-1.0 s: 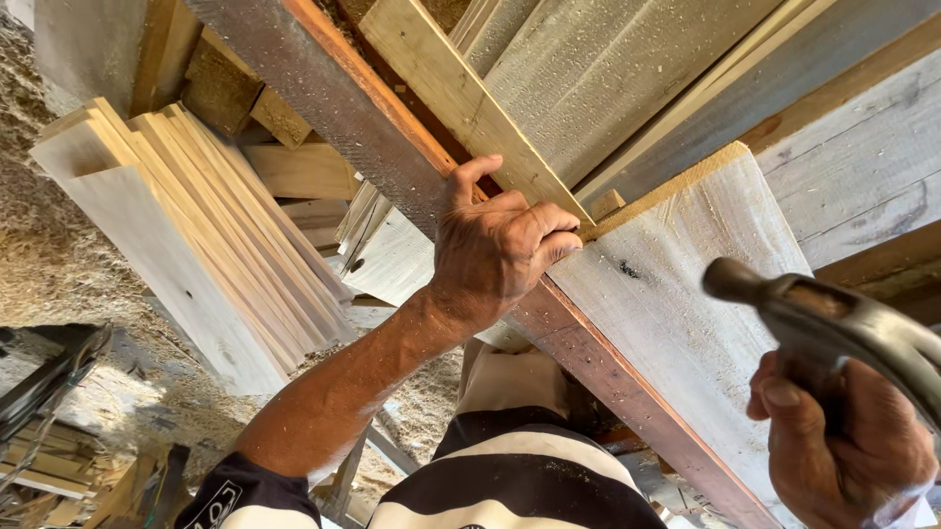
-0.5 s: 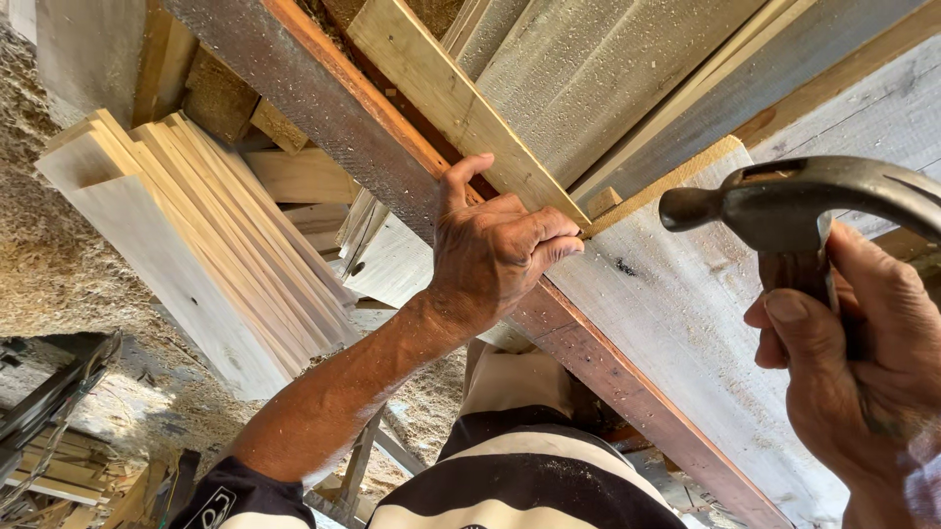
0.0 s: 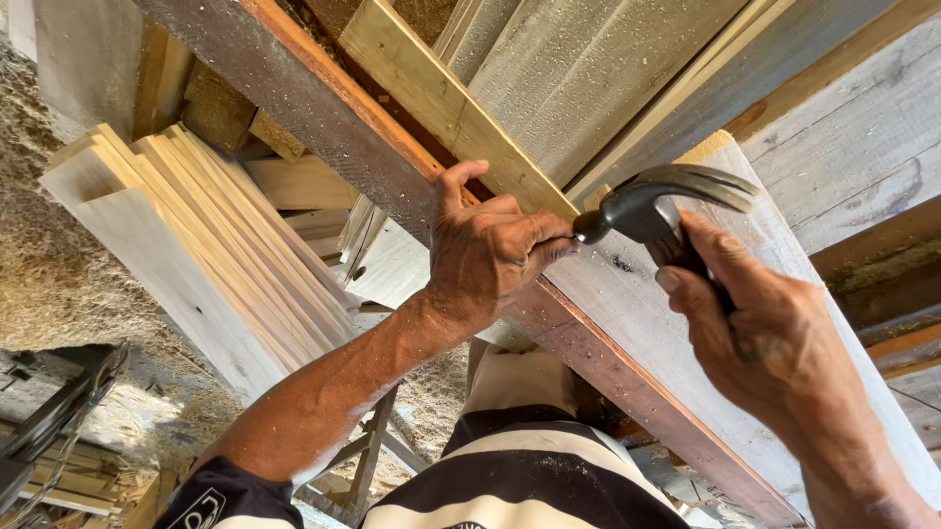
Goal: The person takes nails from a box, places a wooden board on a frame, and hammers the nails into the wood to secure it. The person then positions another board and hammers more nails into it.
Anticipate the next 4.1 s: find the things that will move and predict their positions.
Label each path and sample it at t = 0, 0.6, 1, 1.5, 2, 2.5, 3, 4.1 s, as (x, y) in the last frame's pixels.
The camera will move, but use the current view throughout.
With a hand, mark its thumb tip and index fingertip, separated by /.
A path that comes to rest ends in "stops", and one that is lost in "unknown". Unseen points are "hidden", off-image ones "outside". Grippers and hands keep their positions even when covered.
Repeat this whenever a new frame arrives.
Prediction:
claw hammer with wooden handle: (676, 247) (907, 198) (805, 240) (813, 494) outside outside outside outside
wide pale wooden board: (720, 360) (720, 360) (720, 360) (720, 360) (746, 344) (740, 318) (745, 289) (762, 257)
left hand: (578, 251)/(564, 241) (580, 265)/(564, 249) (572, 258)/(559, 259) (719, 342)/(741, 294) (907, 383)/(897, 361) (851, 367)/(837, 349) (856, 339)/(843, 320) (802, 511)/(825, 491)
right hand: (684, 273)/(684, 216) (772, 269)/(762, 226) (771, 275)/(742, 258) (805, 498)/(792, 483) outside outside outside (766, 516)/(749, 488)

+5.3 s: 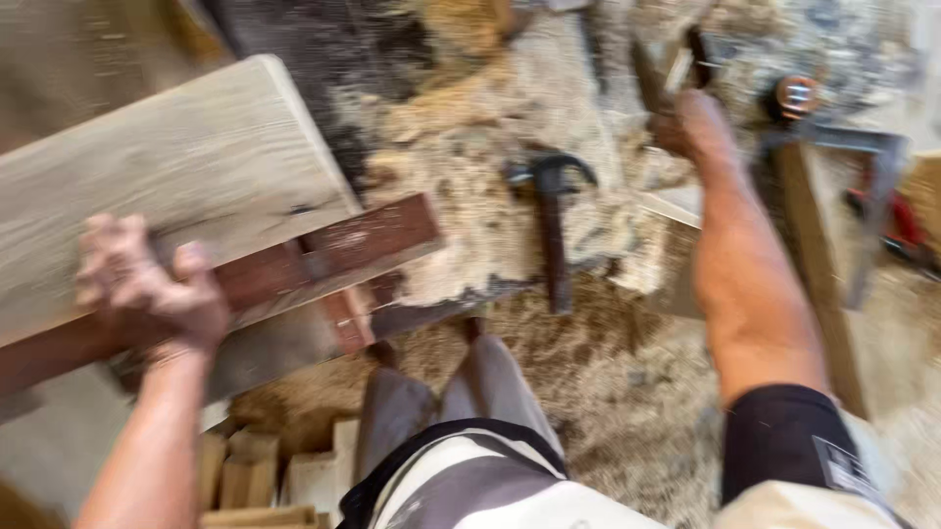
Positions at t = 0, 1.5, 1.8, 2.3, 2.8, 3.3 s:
claw hammer with wooden handle: (551, 220) (551, 220) (551, 220) (551, 220) (537, 197) (429, 144)
left hand: (189, 250)/(141, 224) (63, 318)/(13, 264) (58, 322)/(16, 279) (44, 297)/(5, 256) (40, 296)/outside (41, 288)/outside
right hand: (661, 132)/(661, 130) (371, 177)/(383, 186) (381, 180)/(386, 193) (400, 157)/(401, 166) (510, 239)/(512, 244) (408, 194)/(416, 159)

